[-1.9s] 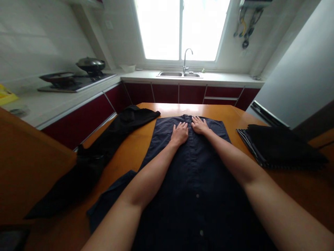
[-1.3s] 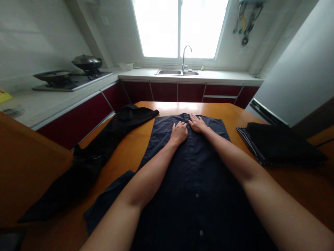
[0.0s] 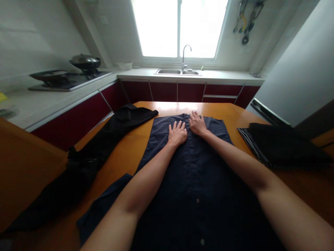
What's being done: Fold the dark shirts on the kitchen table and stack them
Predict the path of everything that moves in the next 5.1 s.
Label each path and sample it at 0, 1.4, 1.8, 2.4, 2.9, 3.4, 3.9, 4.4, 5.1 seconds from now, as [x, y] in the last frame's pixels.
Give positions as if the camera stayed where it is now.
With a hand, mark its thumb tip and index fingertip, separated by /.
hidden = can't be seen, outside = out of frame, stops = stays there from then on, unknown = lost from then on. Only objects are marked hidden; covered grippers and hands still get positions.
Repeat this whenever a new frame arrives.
navy short-sleeved button-up shirt: [195, 176] [194, 177] [193, 175] [191, 180] [188, 178] [191, 176] stops
right hand: [190, 120]/[190, 114] [202, 162]/[201, 146] [194, 149]/[195, 138] [186, 154]/[187, 141] unknown

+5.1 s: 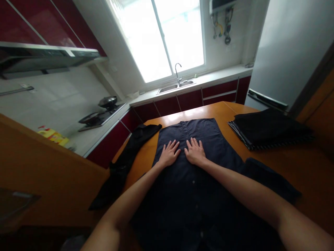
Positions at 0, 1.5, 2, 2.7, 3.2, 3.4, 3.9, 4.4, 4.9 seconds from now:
navy short-sleeved button-up shirt: [192, 171] [194, 193] [193, 192] [194, 185] [198, 194] [197, 192] [198, 185] [199, 180] [199, 182]
left hand: [180, 151]/[180, 143] outside outside [131, 223]/[140, 214] [124, 247]/[140, 226] [168, 221]/[173, 202] [187, 191]/[179, 173] [177, 163]/[169, 155] [172, 152]/[171, 148]
right hand: [184, 149]/[187, 141] outside outside [287, 207]/[277, 200] [310, 225]/[288, 207] [245, 207]/[233, 187] [219, 187]/[222, 169] [217, 157]/[222, 147] [210, 155]/[211, 145]

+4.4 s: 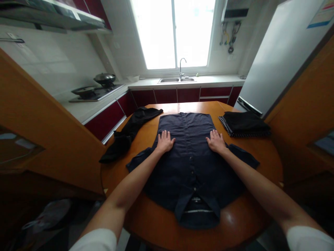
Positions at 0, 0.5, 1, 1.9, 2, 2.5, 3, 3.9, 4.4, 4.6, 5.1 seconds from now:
left hand: [175, 138]/[169, 133] [172, 130]/[171, 128] [134, 163]/[129, 160] [161, 146]/[159, 139] [163, 141]/[163, 138] [157, 151]/[155, 151] [158, 148]/[161, 147] [161, 191]/[162, 171] [143, 184]/[148, 169] [152, 158]/[155, 149] [161, 160]/[161, 150]
right hand: [206, 138]/[211, 132] [201, 136]/[203, 131] [188, 140]/[187, 135] [169, 156]/[166, 147] [168, 156]/[168, 145] [170, 157]/[167, 157] [171, 158]/[174, 162] [169, 165]/[165, 155] [170, 164]/[166, 155] stops

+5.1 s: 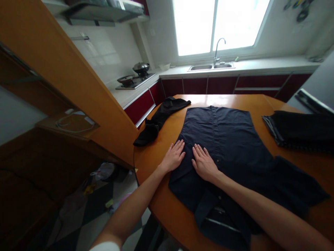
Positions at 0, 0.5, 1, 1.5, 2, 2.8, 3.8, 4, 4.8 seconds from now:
left hand: [185, 153]/[186, 143] [186, 155]/[186, 145] [180, 150]/[181, 140] [188, 156]/[189, 145] [182, 153]/[187, 144] [177, 148]/[179, 138] [209, 153]/[210, 143] stops
right hand: [193, 159]/[192, 148] [192, 159]/[193, 147] [192, 159]/[193, 147] [191, 160]/[192, 146] [189, 163]/[185, 150] [188, 162]/[189, 149] [287, 158]/[293, 152] [299, 170]/[310, 168] [290, 151]/[283, 151]

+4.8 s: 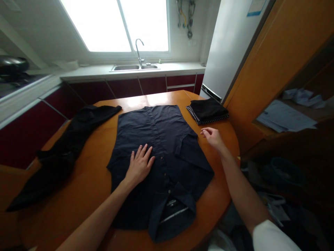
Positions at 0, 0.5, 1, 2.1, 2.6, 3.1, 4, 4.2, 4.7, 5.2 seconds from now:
left hand: [153, 157]/[152, 148] [174, 163]/[181, 156] [178, 158]/[180, 159] [188, 139]/[188, 131] [184, 152]/[180, 141] [182, 149]/[182, 140] [131, 145]/[136, 139] [118, 151]/[124, 146] [110, 150]/[116, 146] [114, 150]/[120, 147]
right hand: [202, 129]/[200, 131] [194, 134]/[195, 136] [194, 134]/[196, 136] [215, 180]/[205, 174] [224, 175]/[216, 169] [209, 176]/[205, 166] [190, 139]/[190, 131] [192, 135]/[190, 130] [184, 139]/[186, 138] [186, 131]/[184, 129]

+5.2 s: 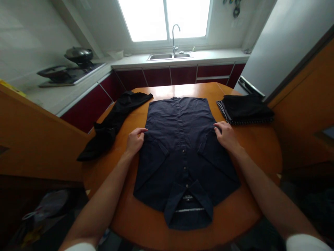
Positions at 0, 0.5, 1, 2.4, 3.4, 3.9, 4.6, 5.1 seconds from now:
left hand: [143, 133]/[148, 131] [146, 134]/[151, 132] [148, 134]/[152, 132] [131, 131]/[136, 127] [137, 132]/[142, 131] [162, 141]/[169, 138] [162, 144]/[160, 135] [161, 142]/[157, 132]
right hand: [214, 128]/[212, 125] [205, 136]/[210, 127] [236, 124]/[233, 119] [242, 121]/[235, 120] [197, 144]/[197, 134] [210, 132]/[207, 125] [201, 140]/[202, 132] [205, 136]/[206, 128]

